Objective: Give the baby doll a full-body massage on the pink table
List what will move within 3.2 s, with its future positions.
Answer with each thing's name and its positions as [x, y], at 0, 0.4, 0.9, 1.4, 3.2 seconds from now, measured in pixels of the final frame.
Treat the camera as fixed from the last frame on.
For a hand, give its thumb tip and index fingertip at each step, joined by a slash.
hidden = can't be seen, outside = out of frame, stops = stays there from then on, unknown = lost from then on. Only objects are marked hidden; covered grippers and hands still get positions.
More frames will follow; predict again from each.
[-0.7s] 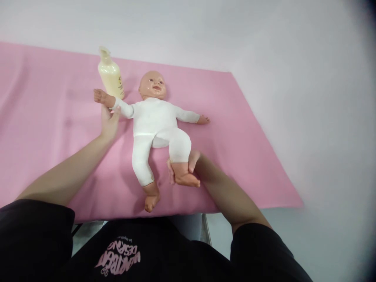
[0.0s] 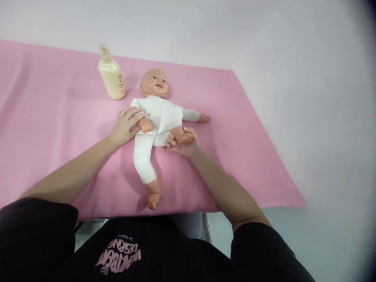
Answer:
left hand: [145, 127]/[145, 118] [134, 115]/[126, 104] unknown
right hand: [182, 125]/[174, 137] [185, 155]/[170, 161] unknown

